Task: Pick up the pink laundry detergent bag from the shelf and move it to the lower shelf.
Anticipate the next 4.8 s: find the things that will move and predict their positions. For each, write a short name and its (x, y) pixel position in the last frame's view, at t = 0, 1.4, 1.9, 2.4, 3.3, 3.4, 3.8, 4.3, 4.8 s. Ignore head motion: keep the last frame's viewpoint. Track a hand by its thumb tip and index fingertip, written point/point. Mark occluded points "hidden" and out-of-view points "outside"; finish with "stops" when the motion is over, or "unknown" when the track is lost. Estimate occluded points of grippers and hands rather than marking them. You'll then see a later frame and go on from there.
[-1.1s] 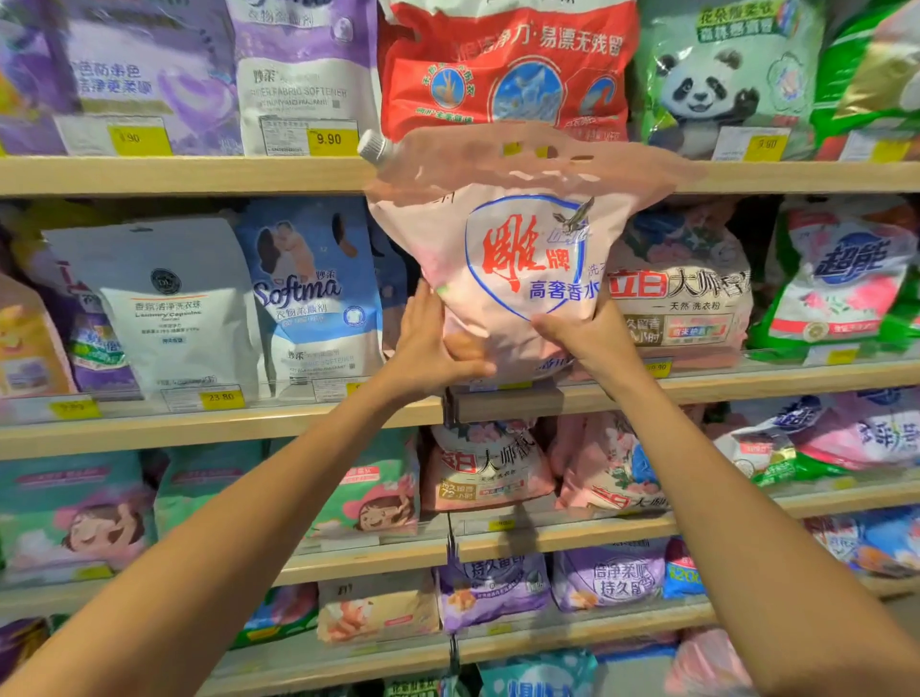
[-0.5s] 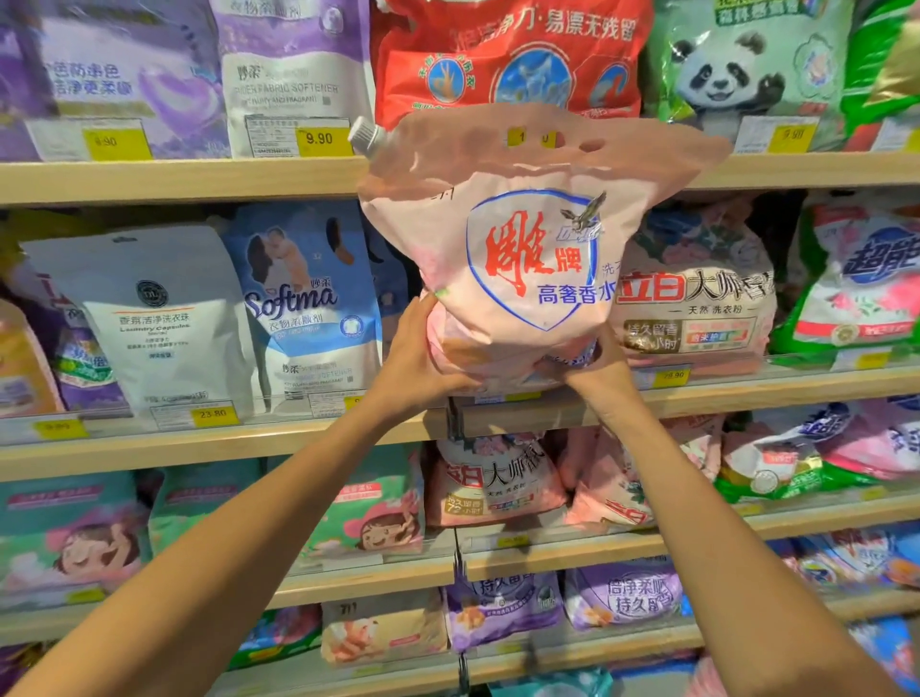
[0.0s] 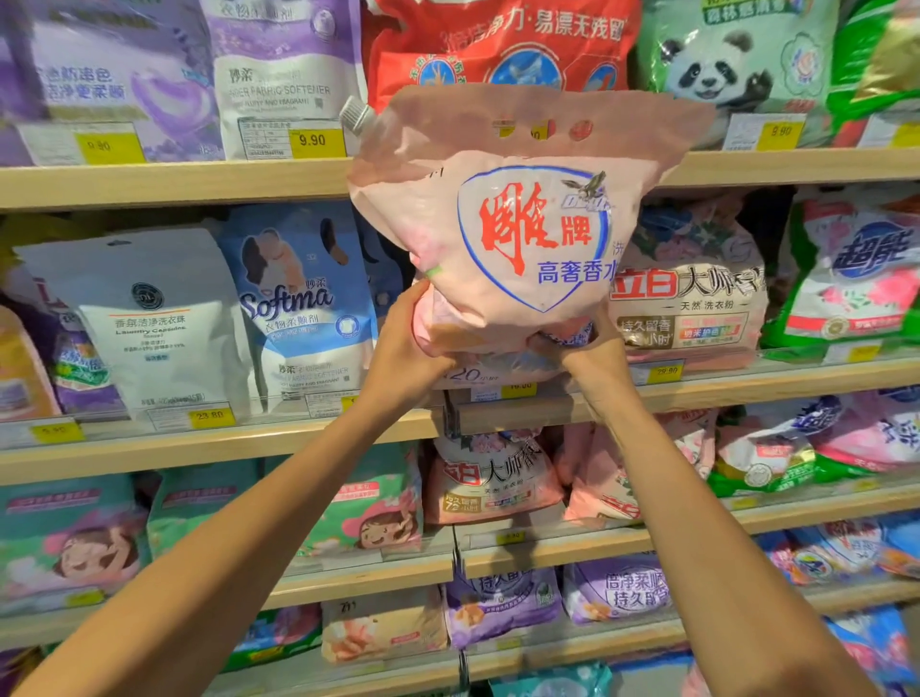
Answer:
pink laundry detergent bag with spout: (520, 247) outside outside (865, 658) outside outside (684, 677) (666, 659) (655, 653)
left hand: (475, 359)/(441, 286) outside/(807, 479) outside/(860, 642) outside outside outside outside outside/(635, 670) (652, 687)/(620, 663)
right hand: (528, 343)/(560, 297) outside outside outside outside outside outside (689, 696)/(695, 679) (675, 683)/(688, 669)

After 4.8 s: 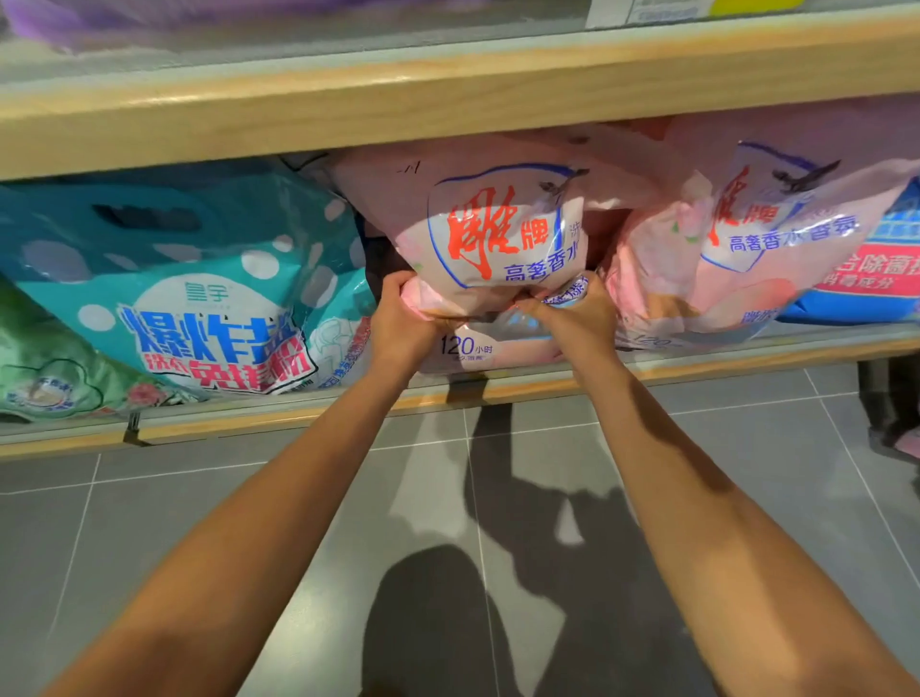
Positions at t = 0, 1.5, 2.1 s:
left hand: (465, 311)/(418, 273) (477, 330)/(417, 285) (472, 351)/(413, 316)
right hand: (515, 304)/(553, 280) (511, 334)/(551, 281) (529, 338)/(557, 308)

